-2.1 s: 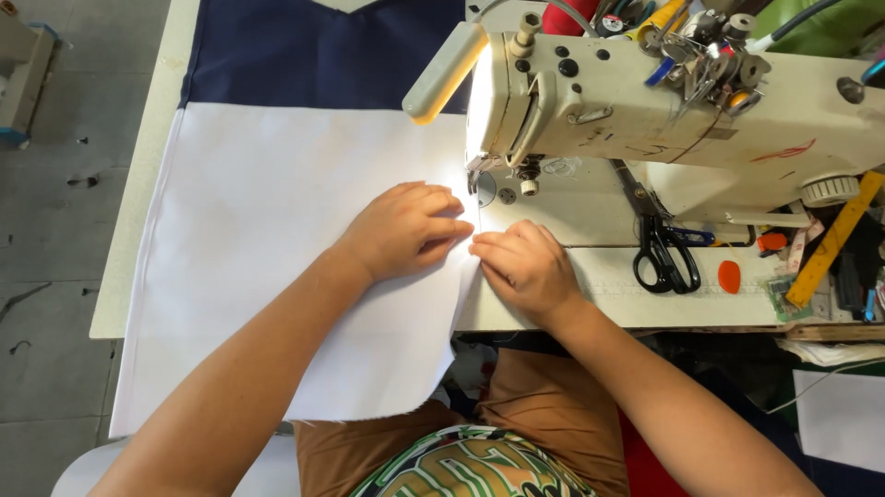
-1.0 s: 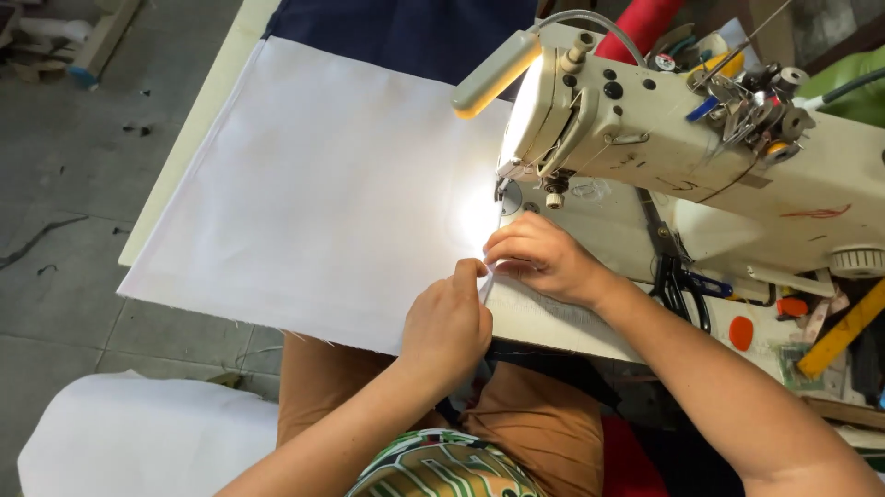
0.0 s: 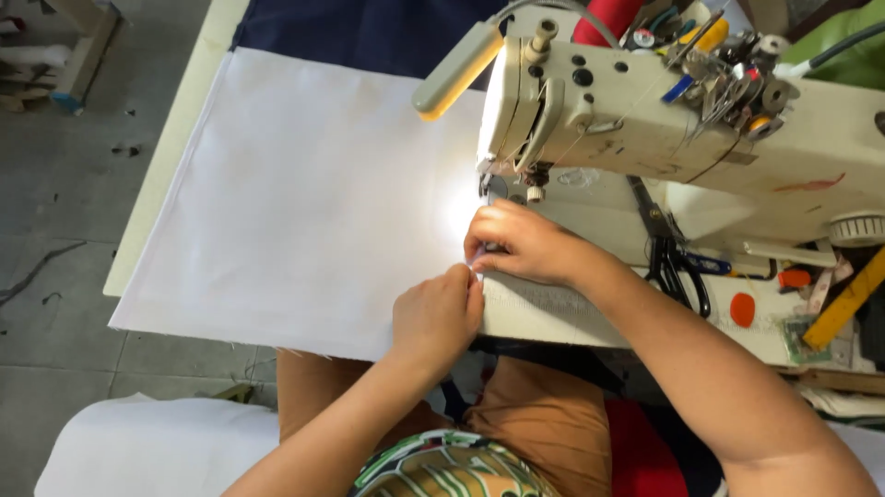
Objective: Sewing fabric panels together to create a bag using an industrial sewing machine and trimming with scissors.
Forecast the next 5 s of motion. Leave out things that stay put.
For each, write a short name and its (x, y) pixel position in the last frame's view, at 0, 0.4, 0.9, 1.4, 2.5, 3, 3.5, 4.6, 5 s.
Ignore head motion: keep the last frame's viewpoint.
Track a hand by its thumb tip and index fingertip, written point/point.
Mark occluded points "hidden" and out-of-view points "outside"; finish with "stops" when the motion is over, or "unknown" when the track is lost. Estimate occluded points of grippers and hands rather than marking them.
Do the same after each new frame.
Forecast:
white and navy fabric bag panel: (318, 166) (324, 159) (322, 166) (325, 134) (323, 156) (330, 154) (330, 152) (329, 139) (329, 139)
left hand: (477, 285)/(462, 293) (477, 272)/(469, 289) (453, 265)/(475, 254) (458, 216)/(476, 205) (487, 302)/(483, 263) (478, 295)/(463, 282) (481, 298)/(466, 298) (462, 236)/(477, 222) (455, 236)/(488, 223)
right hand: (466, 266)/(478, 255) (481, 278)/(470, 268) (484, 283)/(473, 277) (498, 237)/(478, 224) (489, 266)/(482, 264) (479, 274)/(480, 270) (477, 281)/(485, 278) (494, 317)/(471, 289) (498, 324)/(474, 291)

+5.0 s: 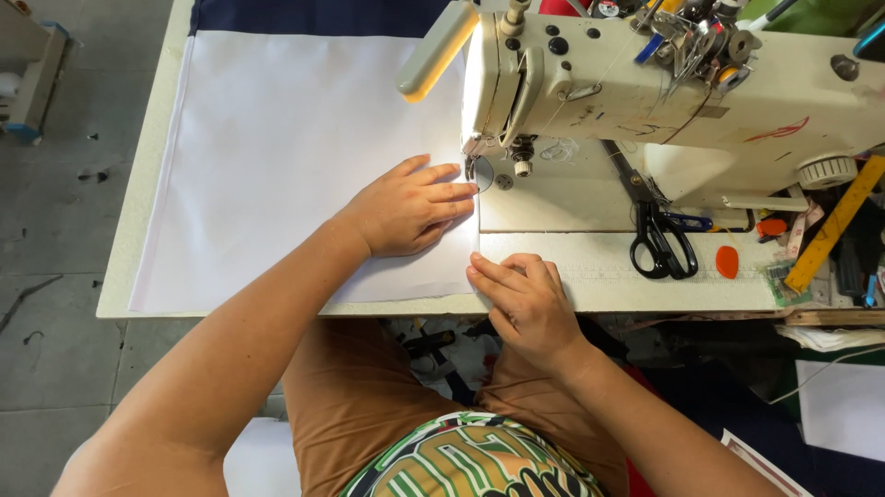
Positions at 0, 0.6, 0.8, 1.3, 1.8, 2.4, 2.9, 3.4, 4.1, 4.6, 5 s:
white and navy fabric bag panel: (311, 138) (313, 138) (309, 135) (310, 137) (306, 136) (312, 118) (318, 123) (314, 119) (313, 129) (310, 129) (310, 103)
left hand: (445, 222)/(475, 207) (435, 246)/(473, 225) (434, 250)/(472, 229) (434, 255)/(471, 238) (434, 252)/(466, 240) (434, 223)/(462, 214) (436, 223)/(461, 211) (438, 245)/(467, 233) (435, 245)/(469, 236) (442, 242)/(462, 237) (437, 223)/(463, 208)
right hand: (496, 302)/(470, 273) (498, 310)/(470, 278) (498, 308)/(467, 277) (499, 230)/(479, 207) (499, 243)/(470, 216) (495, 227)/(474, 206) (475, 249)/(478, 242) (480, 255)/(473, 251) (502, 287)/(473, 262) (500, 279)/(467, 252) (500, 251)/(468, 228)

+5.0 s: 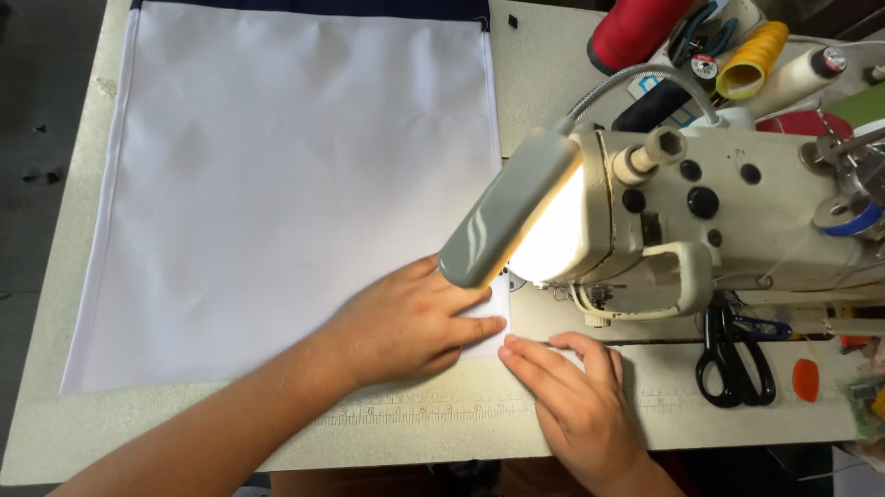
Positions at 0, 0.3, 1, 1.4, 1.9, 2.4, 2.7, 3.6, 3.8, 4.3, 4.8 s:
white and navy fabric bag panel: (297, 179) (297, 137) (293, 130) (257, 238) (200, 280) (201, 285) (281, 336) (281, 311) (265, 342) (276, 406) (262, 426)
large black tailor scissors: (725, 338) (725, 338) (725, 338) (727, 342) outside (581, 486) (697, 346) (715, 341) (709, 340) (687, 420) (622, 437)
left hand: (466, 344)/(500, 324) (466, 264)/(492, 195) (459, 225)/(476, 156) (443, 362)/(460, 314) (420, 368)/(380, 394) (431, 378)/(396, 403) (480, 364)/(460, 291) (430, 193)/(426, 186) (461, 278)/(451, 283) (473, 371)/(486, 363) (457, 374)/(469, 386)
right hand: (544, 378)/(505, 350) (545, 339)/(504, 297) outside (720, 380)/(726, 327) outside outside/(578, 453) (702, 408)/(697, 352) (731, 393)/(725, 333) (716, 396)/(727, 339) outside/(716, 419) outside/(655, 432)

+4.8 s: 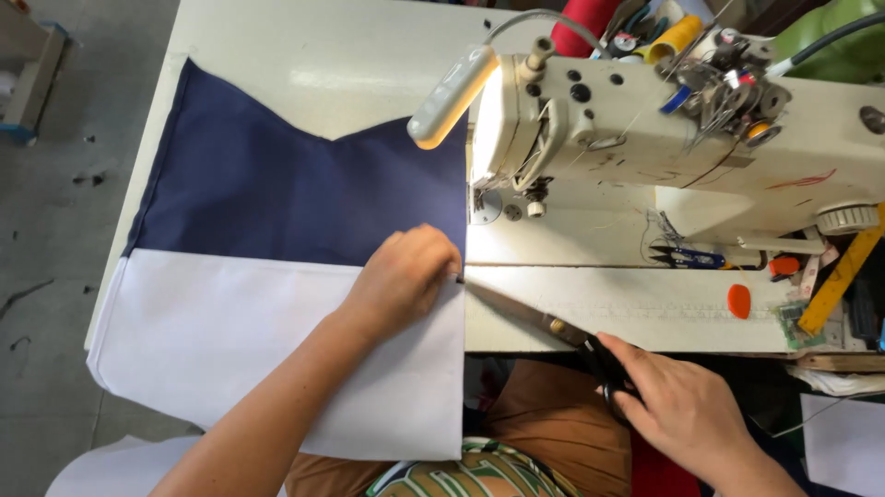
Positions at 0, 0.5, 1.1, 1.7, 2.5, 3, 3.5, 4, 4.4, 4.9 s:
white and navy fabric bag panel: (290, 290) (268, 263) (286, 241) (268, 245) (280, 259) (280, 245) (281, 244) (306, 304) (334, 341) (321, 375)
large black tailor scissors: (581, 341) (640, 247) (647, 249) stops
left hand: (440, 267)/(449, 274) (379, 230)/(358, 177) (366, 179)/(346, 132) (281, 162)/(235, 135) (270, 158)/(219, 129) (270, 159)/(220, 131) (260, 140)/(207, 117) (277, 216)/(274, 173) (253, 231)/(252, 211) (222, 249)/(226, 249)
right hand: (620, 393)/(607, 334) (646, 289)/(643, 253) (519, 265)/(498, 238) (485, 225)/(497, 197) (517, 245)/(512, 229) (499, 210)/(502, 215) (525, 199)/(500, 192) (504, 240)/(499, 226) (509, 235)/(512, 233) (530, 297)/(527, 291)

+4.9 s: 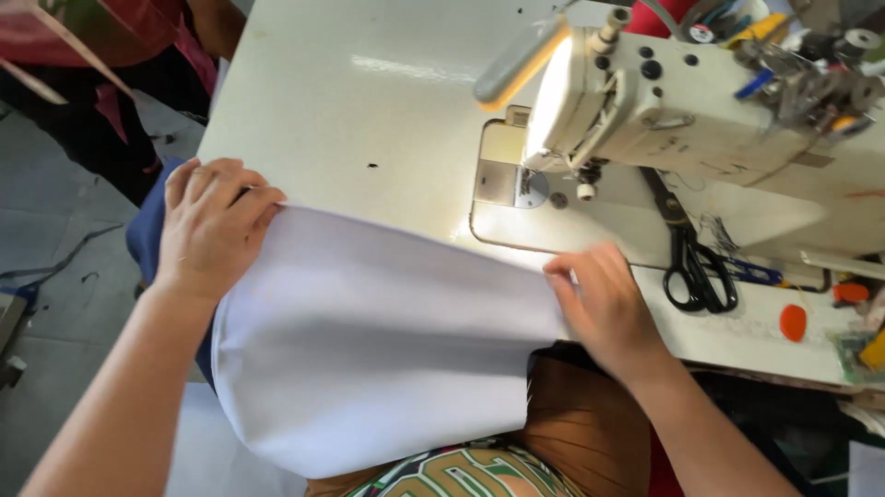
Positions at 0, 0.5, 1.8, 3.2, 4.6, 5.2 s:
white and navy fabric bag panel: (346, 324) (349, 144) (320, 187) (313, 216) (326, 242) (318, 230)
large black tailor scissors: (686, 248) (686, 248) (693, 245) (546, 384) (517, 305) (631, 288)
right hand: (555, 278)/(553, 272) (638, 302)/(612, 302) (695, 279)/(703, 240) (554, 460)/(558, 393) (530, 338)/(513, 308) (636, 341)/(638, 297)

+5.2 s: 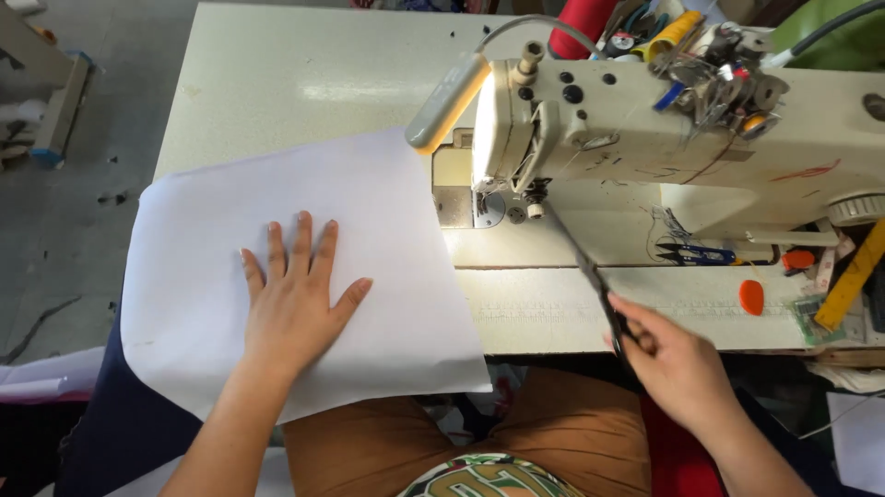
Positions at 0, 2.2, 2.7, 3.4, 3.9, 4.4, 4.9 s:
large black tailor scissors: (603, 290) (612, 222) stops
white and navy fabric bag panel: (249, 476) outside (211, 456) (260, 220) (262, 207) (264, 255) (281, 338)
left hand: (366, 284)/(330, 226) (256, 467)/(254, 467) unknown
right hand: (615, 341)/(611, 297) (581, 409)/(566, 396) (514, 290)/(511, 293) (526, 290)/(523, 293) (522, 281)/(517, 287) (422, 327)/(421, 261) (535, 298)/(526, 283)

